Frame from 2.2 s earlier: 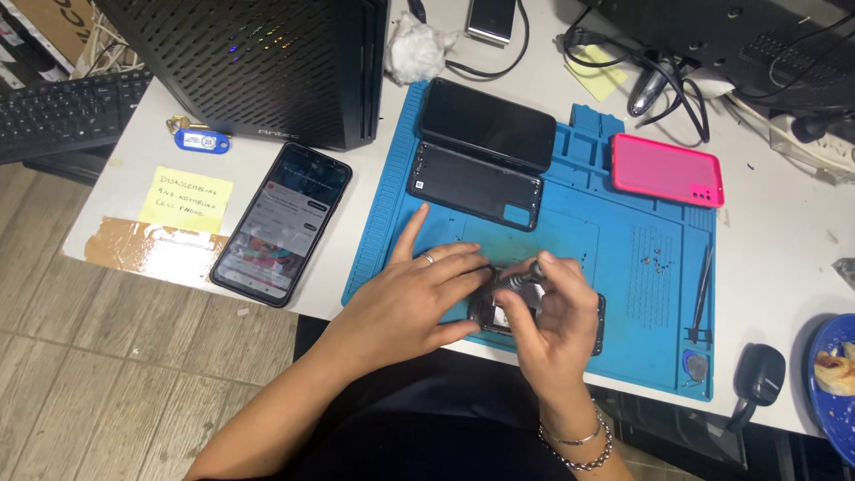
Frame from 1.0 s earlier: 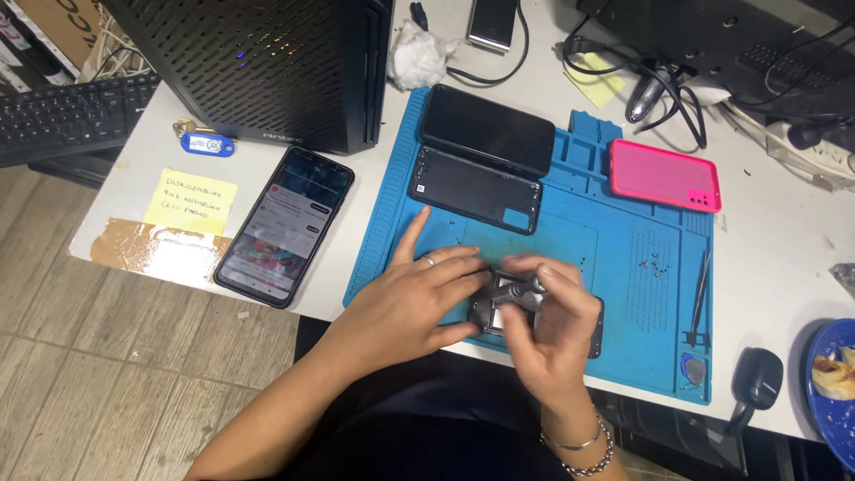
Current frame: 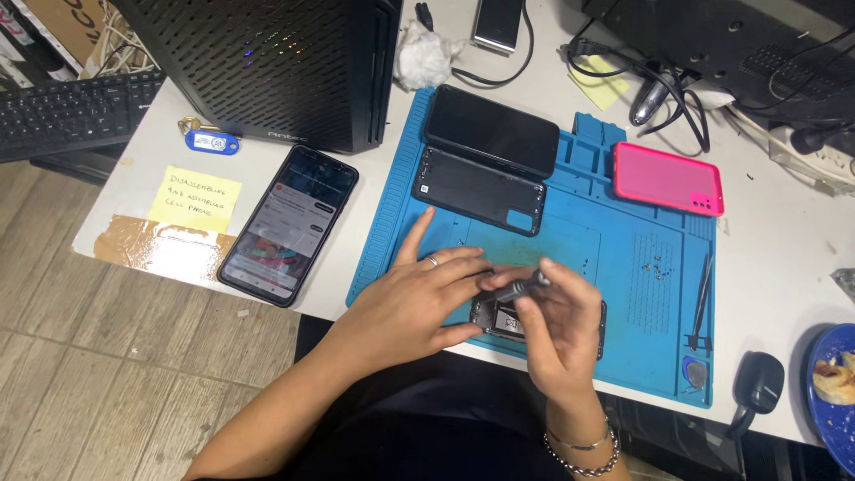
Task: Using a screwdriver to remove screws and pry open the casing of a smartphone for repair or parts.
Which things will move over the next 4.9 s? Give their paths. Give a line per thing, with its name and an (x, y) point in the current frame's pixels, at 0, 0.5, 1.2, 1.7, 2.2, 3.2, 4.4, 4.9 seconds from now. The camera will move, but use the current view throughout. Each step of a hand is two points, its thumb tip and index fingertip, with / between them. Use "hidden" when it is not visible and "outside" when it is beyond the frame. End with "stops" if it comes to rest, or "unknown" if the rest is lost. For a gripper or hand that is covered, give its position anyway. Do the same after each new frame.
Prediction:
right hand: (515, 303)/(542, 265) (499, 309)/(540, 262) (515, 300)/(547, 258) (504, 311)/(537, 267) (491, 307)/(536, 262) (500, 305)/(540, 257) (516, 296)/(548, 259) (516, 301)/(540, 260)

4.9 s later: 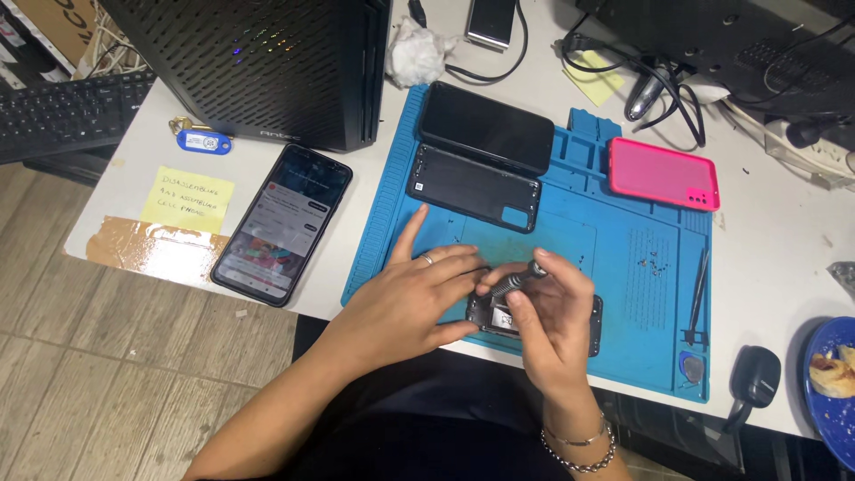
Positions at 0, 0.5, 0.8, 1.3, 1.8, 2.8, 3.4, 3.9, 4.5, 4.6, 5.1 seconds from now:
dark gray precision screwdriver: (513, 282) (510, 281) (515, 279) (512, 281) (520, 292) (502, 309) (509, 299) (508, 305) (509, 308) stops
right hand: (511, 298)/(535, 257) (498, 301)/(535, 256) (503, 293)/(544, 251) (512, 296)/(537, 254) (511, 307)/(552, 262) (497, 327)/(514, 295) (497, 316)/(532, 281) (499, 324)/(537, 284) (505, 325)/(535, 287) (490, 325)/(534, 286) (490, 326)/(526, 295)

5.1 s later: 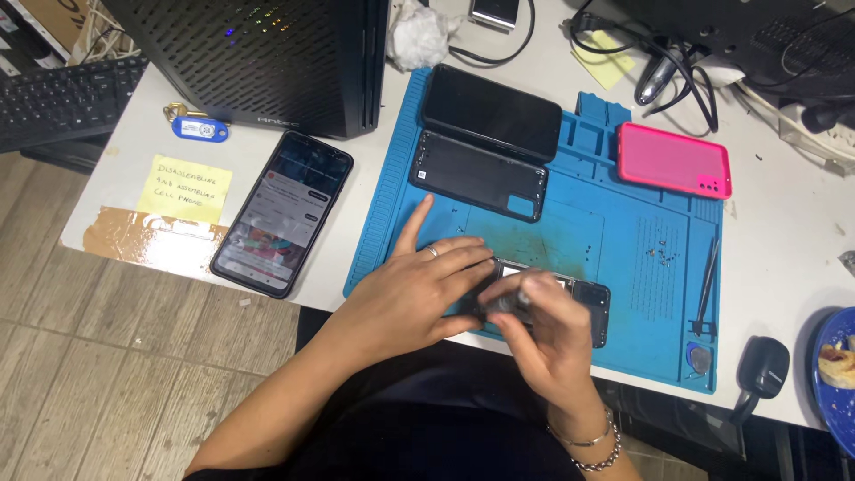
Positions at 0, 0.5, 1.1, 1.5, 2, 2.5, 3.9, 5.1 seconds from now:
dark gray precision screwdriver: (508, 302) (504, 303) (512, 304) (497, 312) (548, 302) (540, 303) (521, 309) (524, 309)
right hand: (493, 317)/(530, 286) (503, 314)/(524, 281) (499, 317)/(532, 279) (484, 321)/(497, 297) (536, 312)/(587, 283) (528, 313)/(575, 284) (520, 322)/(544, 290) (500, 328)/(544, 293)

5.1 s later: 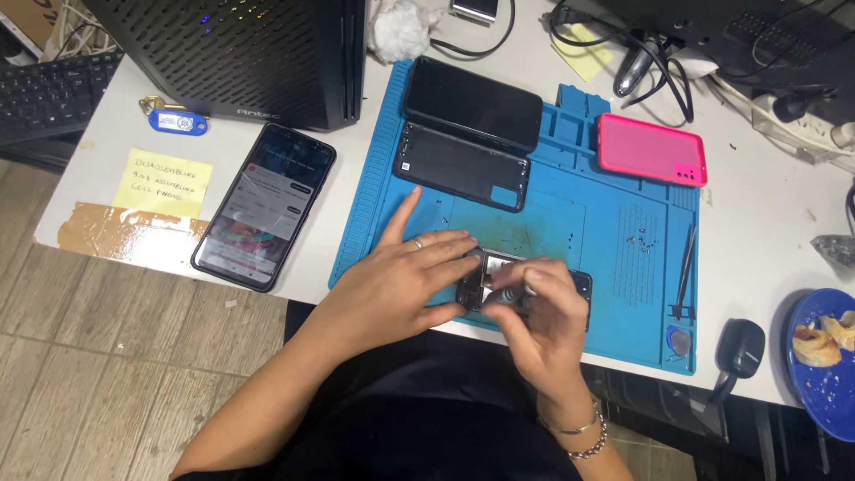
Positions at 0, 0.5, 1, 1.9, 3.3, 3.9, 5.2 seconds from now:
dark gray precision screwdriver: (509, 295) (507, 297) (508, 294) (515, 294) (507, 300) (520, 290) (521, 281)
right hand: (487, 315)/(528, 278) (501, 313)/(529, 275) (491, 312)/(533, 275) (500, 313)/(545, 274) (510, 307)/(528, 276) (506, 307)/(552, 265) (510, 298)/(553, 252)

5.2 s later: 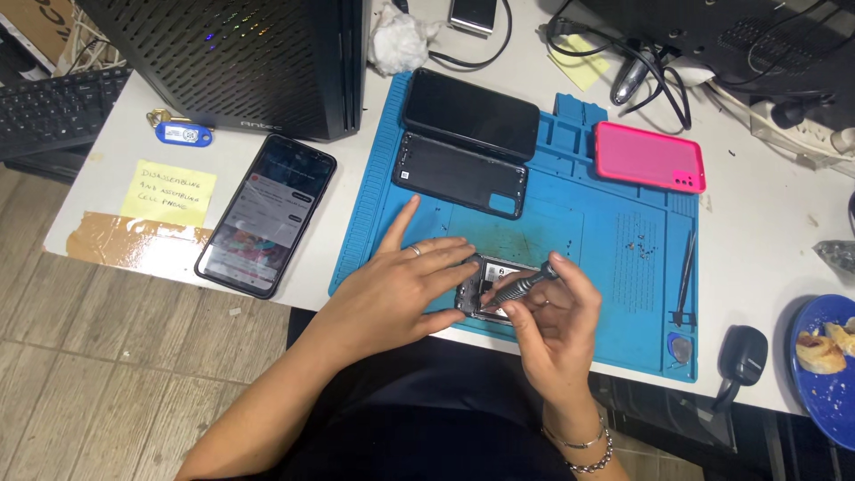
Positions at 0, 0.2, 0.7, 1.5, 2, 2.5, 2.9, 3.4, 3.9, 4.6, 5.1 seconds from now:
dark gray precision screwdriver: (518, 287) (516, 290) (511, 306) (509, 307) (512, 303) (517, 320) (487, 391) (477, 389) (453, 375) (463, 385) (464, 386)
left hand: (465, 319)/(479, 270) (464, 319)/(478, 270) (465, 319)/(479, 270) (464, 319)/(479, 268) (463, 320)/(478, 269) (464, 317)/(478, 268) (464, 316)/(481, 285) (469, 314)/(483, 304) stops
right hand: (508, 303)/(550, 258) (507, 308)/(548, 263) (507, 320)/(534, 290) (496, 323)/(532, 291) (500, 317)/(539, 282) (503, 326)/(547, 307) (491, 394)/(490, 382) (472, 373)/(479, 394) (453, 376)/(439, 378) (461, 384)/(450, 385) (459, 381)/(451, 385)

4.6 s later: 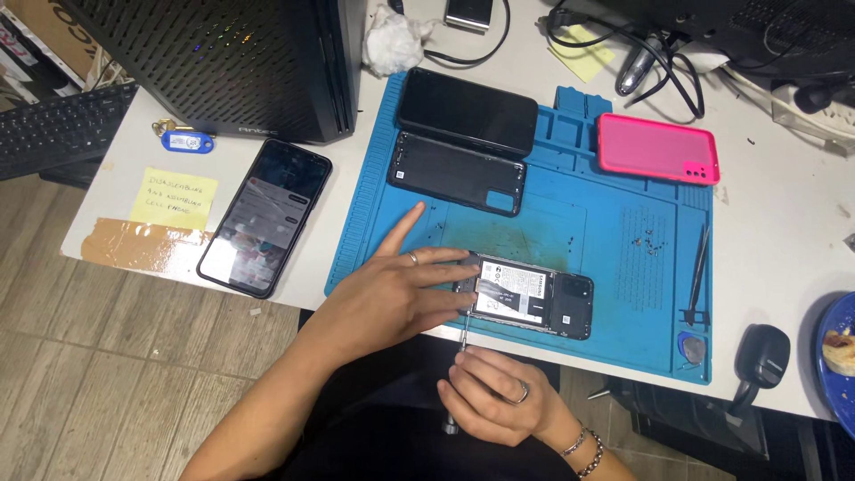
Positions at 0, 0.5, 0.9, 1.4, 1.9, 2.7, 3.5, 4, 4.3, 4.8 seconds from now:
dark gray precision screwdriver: (457, 385) (458, 386) (484, 390) (524, 319) (515, 314) (508, 312) (504, 311) (507, 308) (496, 316) (497, 319)
right hand: (454, 384)/(444, 384) (452, 380)/(445, 384) (476, 393)/(474, 393) (512, 326)/(574, 315) (506, 324)/(561, 305) (505, 324)/(548, 304) (498, 327)/(543, 301) (499, 322)/(547, 290) (500, 325)/(526, 302) (487, 332)/(524, 309)

